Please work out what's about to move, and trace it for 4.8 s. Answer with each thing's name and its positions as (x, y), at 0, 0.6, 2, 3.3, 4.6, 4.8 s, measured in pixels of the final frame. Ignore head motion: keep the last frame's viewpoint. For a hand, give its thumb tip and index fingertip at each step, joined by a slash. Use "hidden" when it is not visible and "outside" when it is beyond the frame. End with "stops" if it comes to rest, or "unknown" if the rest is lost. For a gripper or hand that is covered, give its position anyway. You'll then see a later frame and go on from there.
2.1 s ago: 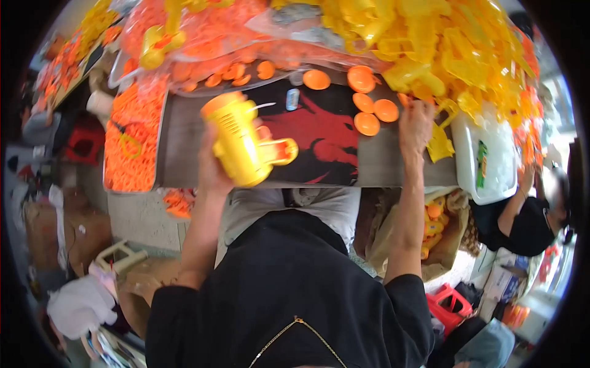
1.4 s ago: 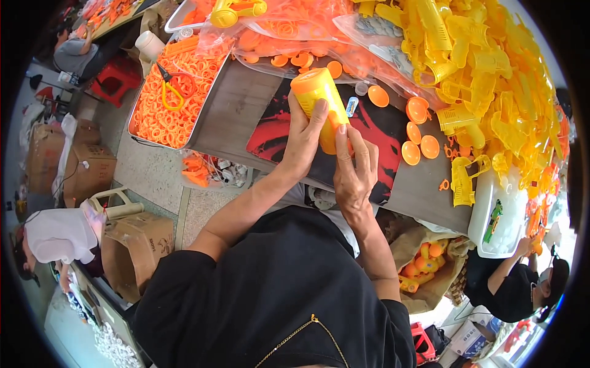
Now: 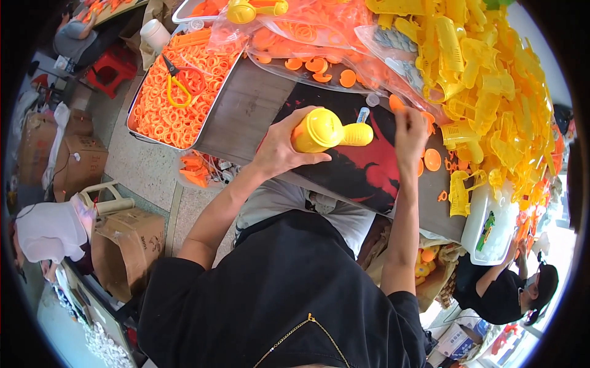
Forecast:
yellow toy bubble gun: (321, 132) (351, 157) (291, 119) (312, 162) (302, 144) (310, 146)
round orange cap: (396, 104) (373, 156) (285, 104) hidden hidden hidden
small orange ring: hidden hidden hidden hidden (352, 132) (339, 134)
left hand: (328, 158)/(318, 109) (356, 172)/(373, 131) (301, 136)/(272, 91) (316, 142)/(315, 125) (312, 131)/(305, 107) (324, 140)/(313, 113)
right hand: (396, 113)/(401, 106) (383, 142)/(374, 130) (345, 106)/(339, 92) (353, 174)/(355, 173) (350, 143)/(349, 116) (335, 150)/(345, 120)

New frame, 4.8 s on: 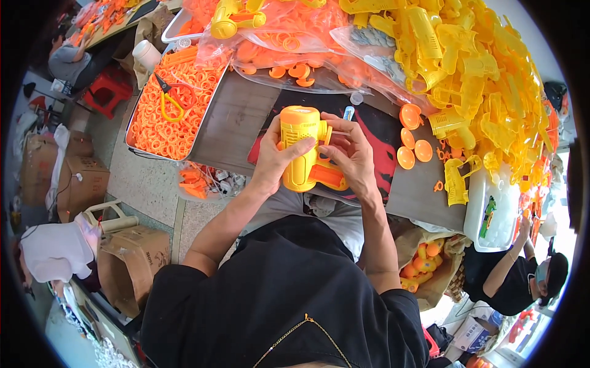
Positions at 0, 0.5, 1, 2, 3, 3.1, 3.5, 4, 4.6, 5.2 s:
yellow toy bubble gun: (301, 149) (316, 138) (312, 132) (330, 147) (327, 148) (327, 148) (327, 148) (327, 148) (322, 146) (326, 150)
small orange ring: (327, 135) hidden hidden hidden (338, 168) (338, 168) (338, 168) hidden hidden (343, 170)
orange oval frame: hidden hidden hidden hidden hidden hidden hidden (338, 141) (322, 143) (318, 148)
left hand: (310, 140)/(299, 116) (340, 148)/(315, 101) (332, 125)/(320, 98) (295, 60)/(292, 53) (378, 67)/(380, 63) (377, 68)/(380, 64) (310, 147)/(317, 120) (327, 135)/(330, 129) (317, 140)/(316, 127) (310, 147)/(306, 130)
right hand: (321, 149)/(329, 120) (328, 155)/(337, 136) (330, 134)/(316, 127) (357, 152)/(359, 137) (383, 104)/(384, 98) (384, 99)/(386, 93) (390, 104)/(391, 101) (341, 148)/(338, 128) (335, 134)/(338, 132) (354, 112)/(361, 107)

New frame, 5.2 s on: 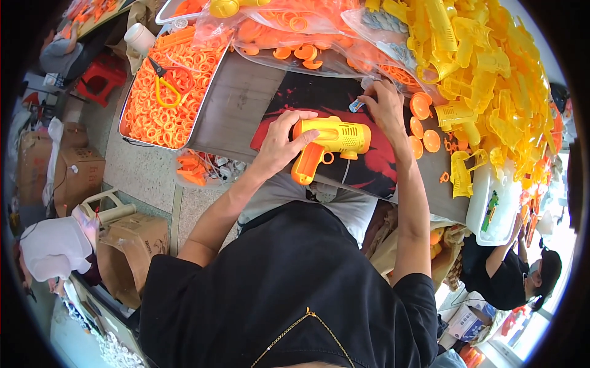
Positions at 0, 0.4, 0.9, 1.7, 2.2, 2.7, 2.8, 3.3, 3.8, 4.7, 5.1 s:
yellow toy bubble gun: (332, 135) (357, 134) (356, 135) (353, 136) (349, 133) (352, 136) (354, 136) (352, 133) (325, 128) stops
round orange cap: (297, 132) hidden hidden hidden hidden hidden hidden (327, 127) (338, 127) (359, 128) (358, 128)
small orange ring: (348, 156) (370, 156) (368, 155) hidden hidden (371, 157) (371, 157) hidden hidden (304, 148) (305, 149)
blue oval label: (357, 105) (385, 112) (377, 136) (354, 132) (343, 131) (351, 133) (350, 133) (352, 133) hidden hidden hidden
orange oval frame: (324, 134) (353, 131) (353, 132) hidden hidden (351, 133) (351, 133) (353, 133) hidden hidden hidden
orange oval frame: hidden hidden hidden hidden hidden hidden hidden hidden hidden (355, 109) (332, 126)
left hand: (316, 133)/(312, 115) (346, 135)/(343, 115) (339, 137)/(344, 127) (342, 137)/(344, 126) (342, 139)/(343, 128) (341, 143)/(349, 137) (340, 143)/(349, 137) (324, 133)/(334, 117) (319, 145)/(333, 107) (356, 98)/(359, 96) (330, 122)/(327, 108)
right hand: (361, 97)/(368, 92) (396, 105)/(398, 108) (390, 134)/(394, 139) (363, 135)/(374, 137) (361, 151)/(351, 134) (373, 128)/(370, 115) (364, 127)/(362, 117) (350, 153)/(359, 114) (404, 83)/(405, 76) (363, 108)/(365, 104) (341, 124)/(344, 119)

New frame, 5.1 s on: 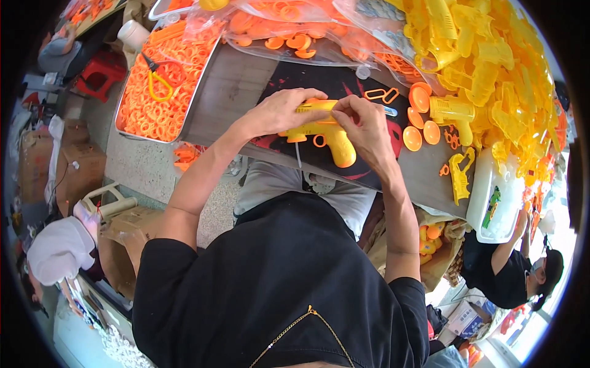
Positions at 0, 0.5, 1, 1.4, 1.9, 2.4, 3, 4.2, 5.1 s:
yellow toy bubble gun: (318, 121) (319, 118) (333, 114) (335, 114) (334, 114) (336, 114) (335, 115) hidden hidden
round orange cap: (351, 117) (351, 117) (363, 114) hidden hidden hidden hidden hidden hidden
blue oval label: (388, 111) (384, 109) (381, 108) (355, 114) (346, 112) (347, 112) (342, 113) hidden hidden
orange oval frame: (324, 116) (329, 116) (342, 112) (344, 113) (344, 112) (346, 112) (342, 113) hidden hidden
left hand: (322, 111)/(320, 97) (323, 118)/(319, 100) (334, 120)/(334, 108) (333, 119)/(334, 106) (334, 119)/(330, 108) (332, 119)/(334, 106) (332, 124)/(336, 119) (362, 143)/(371, 139) (429, 113)/(451, 94)
right hand: (334, 113)/(337, 108) (392, 110)/(399, 106) (391, 115)/(391, 117) (368, 113)/(374, 119) (356, 110)/(364, 114) (350, 130)/(341, 113) (351, 109)/(349, 100) (450, 187)/(458, 184) (442, 147)/(452, 144)

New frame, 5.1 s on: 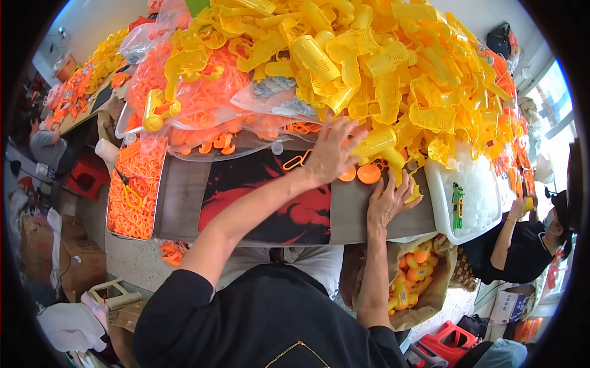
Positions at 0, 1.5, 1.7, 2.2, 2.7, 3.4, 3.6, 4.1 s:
yellow toy gun shell half: hidden (394, 80) (308, 174) (263, 192) (251, 183) stops
white motor with wired orange battery holder: hidden hidden hidden hidden hidden (170, 262) (184, 250) (217, 251)
left hand: (354, 155)/(364, 128) (331, 43)/(336, 26) (342, 59)/(349, 26) (208, 264)/(210, 259) (178, 228)/(167, 223) (178, 257)/(166, 249) (196, 248)/(181, 239) (236, 251)/(237, 242)
right hand: (382, 178)/(391, 171) (396, 83)/(413, 78) (317, 168)/(327, 145) (284, 200)/(286, 179) (277, 190)/(283, 170) (206, 256)/(199, 243) (214, 244)/(210, 236) (232, 246)/(221, 238)

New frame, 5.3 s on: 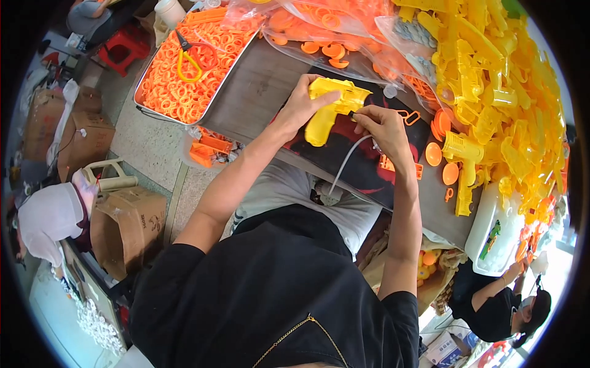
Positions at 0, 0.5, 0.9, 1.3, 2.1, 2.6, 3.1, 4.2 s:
yellow toy gun shell half: (334, 101) (341, 99) (332, 100) (332, 88) (349, 96) stops
white motor with wired orange battery holder: (378, 144) (375, 145) (371, 136) (360, 130) (354, 132) (369, 127) (365, 133) (361, 117)
left hand: (332, 92)/(325, 84) (332, 100)/(336, 86) (327, 101)/(328, 88) (337, 106)/(332, 101) (354, 134)/(366, 126) (356, 131)/(367, 121) (334, 127)/(335, 93) (324, 119)/(328, 98)
right hand: (356, 118)/(356, 120) (353, 118)/(358, 119) (344, 114)/(352, 116) (370, 108)/(380, 100) (368, 179)/(382, 168) (396, 142)/(405, 131) (352, 147)/(376, 128) (368, 113)/(377, 115)

